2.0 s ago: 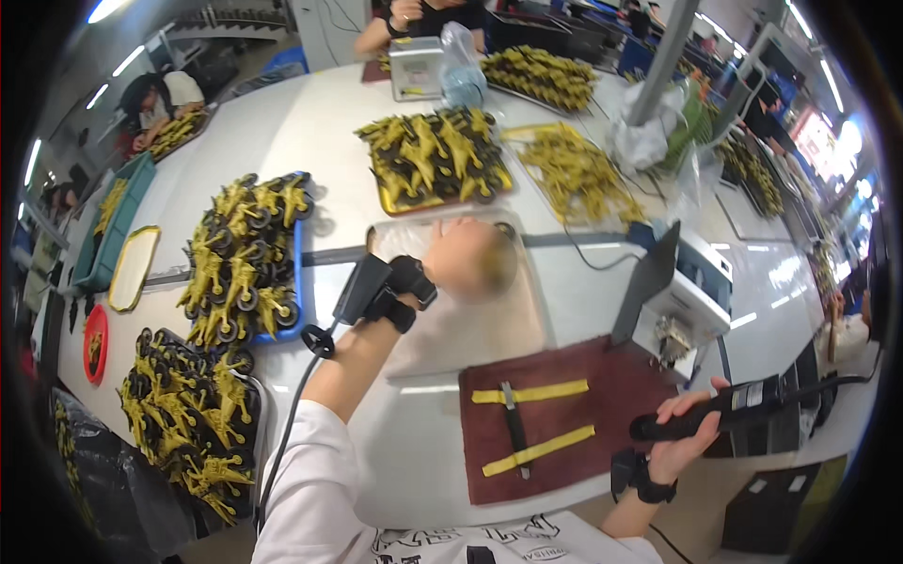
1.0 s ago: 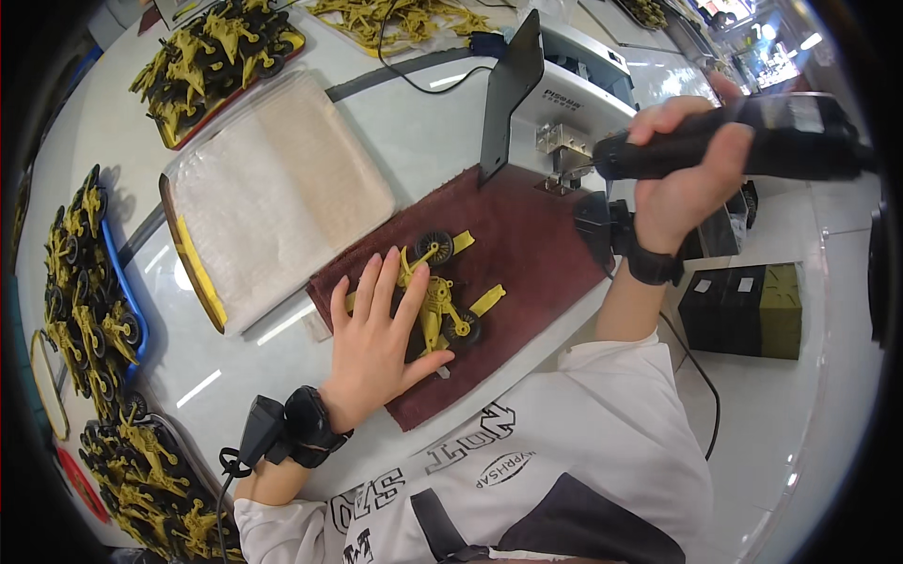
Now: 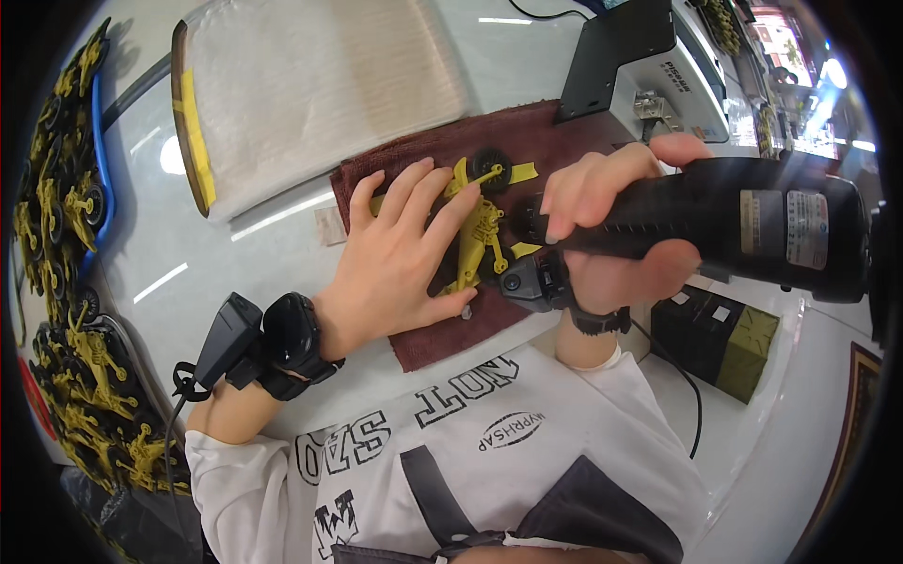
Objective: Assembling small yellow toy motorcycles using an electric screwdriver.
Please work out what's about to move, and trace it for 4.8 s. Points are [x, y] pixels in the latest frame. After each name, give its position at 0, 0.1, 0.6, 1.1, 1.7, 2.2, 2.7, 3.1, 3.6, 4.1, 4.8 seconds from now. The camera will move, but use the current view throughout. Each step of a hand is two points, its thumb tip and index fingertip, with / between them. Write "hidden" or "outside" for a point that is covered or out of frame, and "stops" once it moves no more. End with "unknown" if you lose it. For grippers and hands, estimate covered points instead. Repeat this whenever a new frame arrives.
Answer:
black electric screwdriver: [698, 223] [706, 225] [786, 222] [740, 288] [681, 193] [763, 211] [749, 254] [688, 315] [724, 316] [749, 279] [663, 369]
left hand: [462, 288]/[476, 192] [462, 287]/[475, 190] [467, 288]/[474, 187] [469, 293]/[470, 178] [463, 290]/[473, 178] [479, 301]/[486, 190] [471, 300]/[479, 190] unknown
right hand: [707, 304]/[662, 117] [683, 318]/[652, 137] [844, 290]/[836, 195] [777, 391]/[795, 198] [607, 253]/[584, 84] [843, 283]/[816, 158] [798, 325]/[777, 175] [675, 394]/[677, 225] [725, 374]/[732, 233] [786, 342]/[788, 195] [575, 433]/[606, 287]

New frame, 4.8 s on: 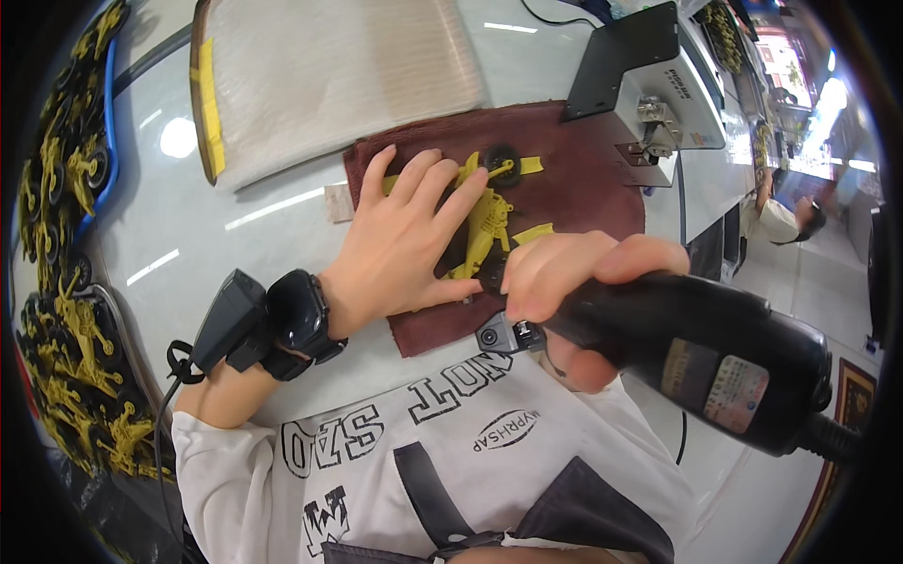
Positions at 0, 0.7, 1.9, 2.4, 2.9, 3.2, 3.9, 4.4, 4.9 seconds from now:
black electric screwdriver: [670, 336] [761, 198] [688, 123] [692, 259] [762, 207] [739, 168] [734, 182] [737, 186] [768, 201]
yellow toy motorcycle: [487, 221] hidden [485, 213] [532, 298] [79, 435] hidden hidden hidden hidden
steel tray with white liner: [88, 384] [88, 384] [88, 384] [88, 384] [88, 384] [88, 384] [112, 341] [188, 432] [271, 454]
right hand: [585, 405]/[615, 257] [807, 203]/[772, 129] [659, 120]/[650, 69] [837, 340]/[855, 251] [870, 233]/[824, 213] [848, 184]/[792, 117] [801, 179]/[758, 127] [816, 204]/[778, 130] [851, 254]/[807, 110]

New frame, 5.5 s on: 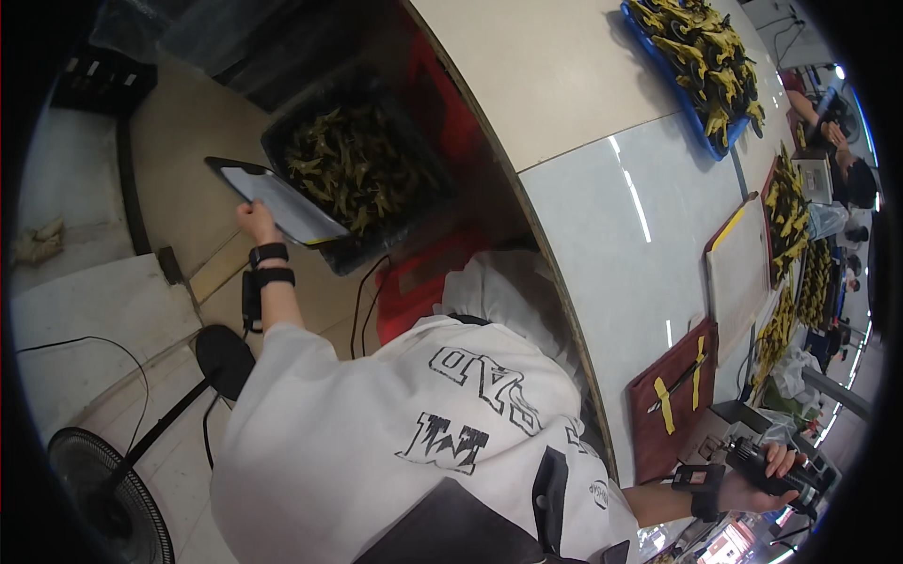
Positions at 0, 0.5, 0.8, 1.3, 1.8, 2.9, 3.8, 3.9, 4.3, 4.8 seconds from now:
black electric screwdriver: [773, 472] [748, 492] [720, 495] [716, 506] [720, 501] [712, 497] [693, 499] [693, 496] [708, 479] [705, 491]
steel tray with white liner: [279, 202] [324, 37] [486, 26] [563, 30] stops
tray with beige foam liner: [739, 279] [739, 279] [739, 279] [738, 275] [840, 112] outside stops
yellow tray of toy motorcycles: [786, 214] [786, 214] [786, 214] [786, 214] [786, 214] [786, 214] [775, 237] [771, 253] [744, 285] [730, 287]
left hand: [260, 198]/[256, 209] [201, 95]/[235, 83] outside [695, 265]/[705, 263] unknown
right hand: [788, 495]/[801, 454] [762, 506]/[776, 473] [730, 511]/[742, 485] [723, 519]/[734, 498] [733, 513]/[738, 496] [723, 510]/[729, 492] [701, 508]/[705, 493] [702, 504]/[706, 486] [719, 492]/[723, 472] [718, 502]/[723, 484]

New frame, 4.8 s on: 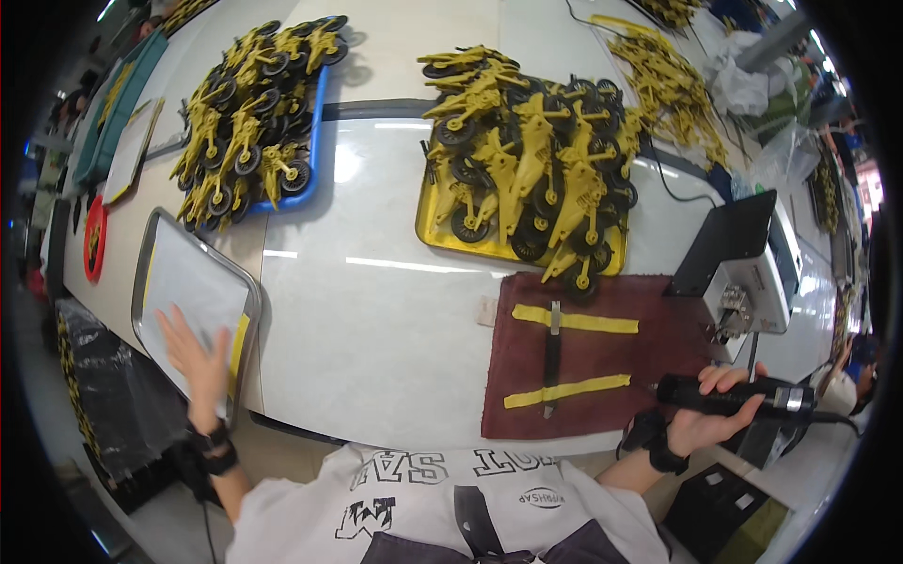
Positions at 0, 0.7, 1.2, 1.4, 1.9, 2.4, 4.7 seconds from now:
black electric screwdriver: [734, 398] [730, 405] [735, 431] [729, 419] [803, 392] [802, 378] [691, 361]
yellow toy motorcycle: [533, 158] [533, 158] [560, 173] [584, 187] [575, 350] stops
steel tray with white liner: [195, 310] [210, 313] [211, 299] stops
left hand: [213, 328]/[176, 305] [283, 289]/[262, 250] [544, 226]/[604, 161] [568, 229]/[623, 168] [551, 399]/[577, 322] [551, 397]/[583, 327] [553, 395]/[579, 318]
right hand: [762, 398]/[761, 358] [754, 410]/[754, 368] [744, 449]/[759, 391] [752, 430]/[755, 376] [832, 395]/[841, 354] [818, 360]/[826, 335] [666, 386]/[685, 292]

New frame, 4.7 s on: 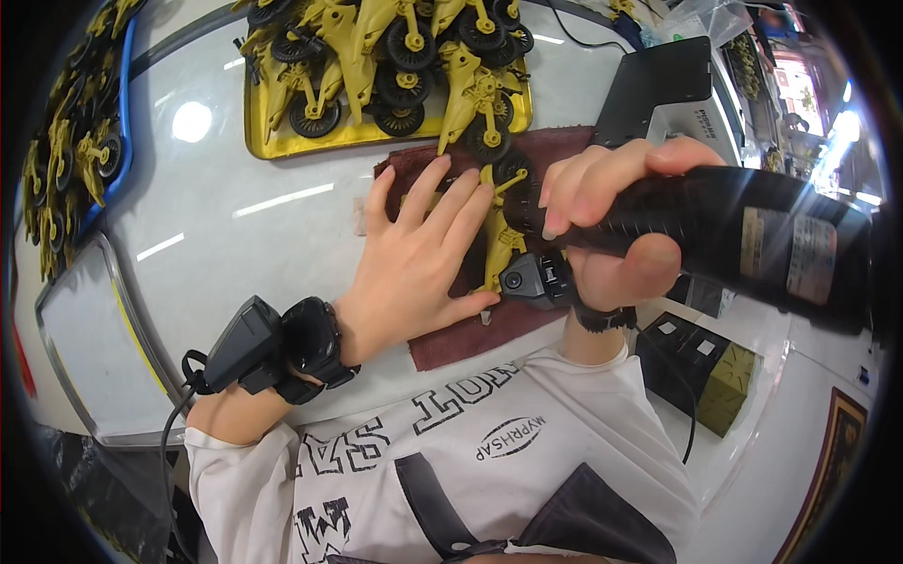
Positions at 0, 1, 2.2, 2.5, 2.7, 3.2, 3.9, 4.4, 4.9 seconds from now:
black electric screwdriver: [698, 228] [793, 226] [718, 158] [740, 233] [762, 281] [758, 276] [712, 253] [781, 219] [794, 225]
yellow toy motorcycle: [501, 233] [501, 234] [503, 239] [521, 244] [508, 241] stops
left hand: [483, 296]/[487, 192] [487, 296]/[490, 192] [491, 300]/[496, 199] [490, 303]/[512, 209] [485, 301]/[501, 207] [494, 305]/[501, 201] [486, 299]/[508, 210] stops
right hand: [673, 276]/[653, 121] [822, 211]/[807, 178] [639, 150]/[663, 98] [788, 281]/[762, 143] [805, 376]/[832, 240] [792, 338]/[791, 216] [692, 294]/[692, 179] [806, 205]/[796, 176] [828, 215]/[825, 190]

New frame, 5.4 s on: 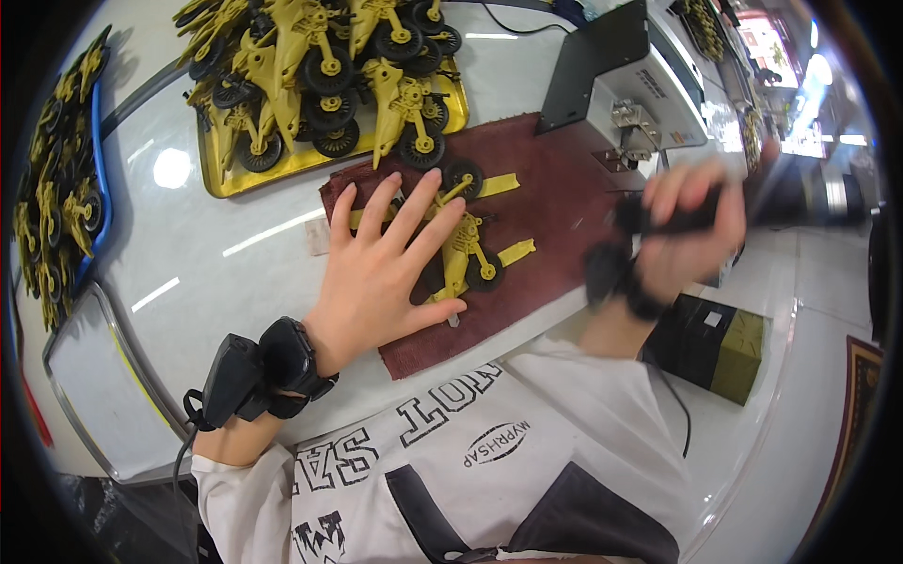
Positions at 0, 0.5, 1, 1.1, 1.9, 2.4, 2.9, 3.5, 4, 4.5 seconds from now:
black electric screwdriver: [741, 204] [677, 312] [687, 298] [715, 287] [704, 161] [711, 141] [668, 208] [657, 189] [778, 165] [729, 257]
yellow toy motorcycle: [460, 244] [466, 239] [466, 244] [470, 239] stops
right hand: [741, 188]/[762, 136] [626, 338]/[677, 228] [579, 304]/[686, 219] [706, 293]/[751, 221] [723, 139]/[727, 126] [733, 119]/[731, 104] [676, 198]/[676, 168] [680, 170]/[677, 151] [788, 135]/[807, 131] [714, 228]/[768, 175]

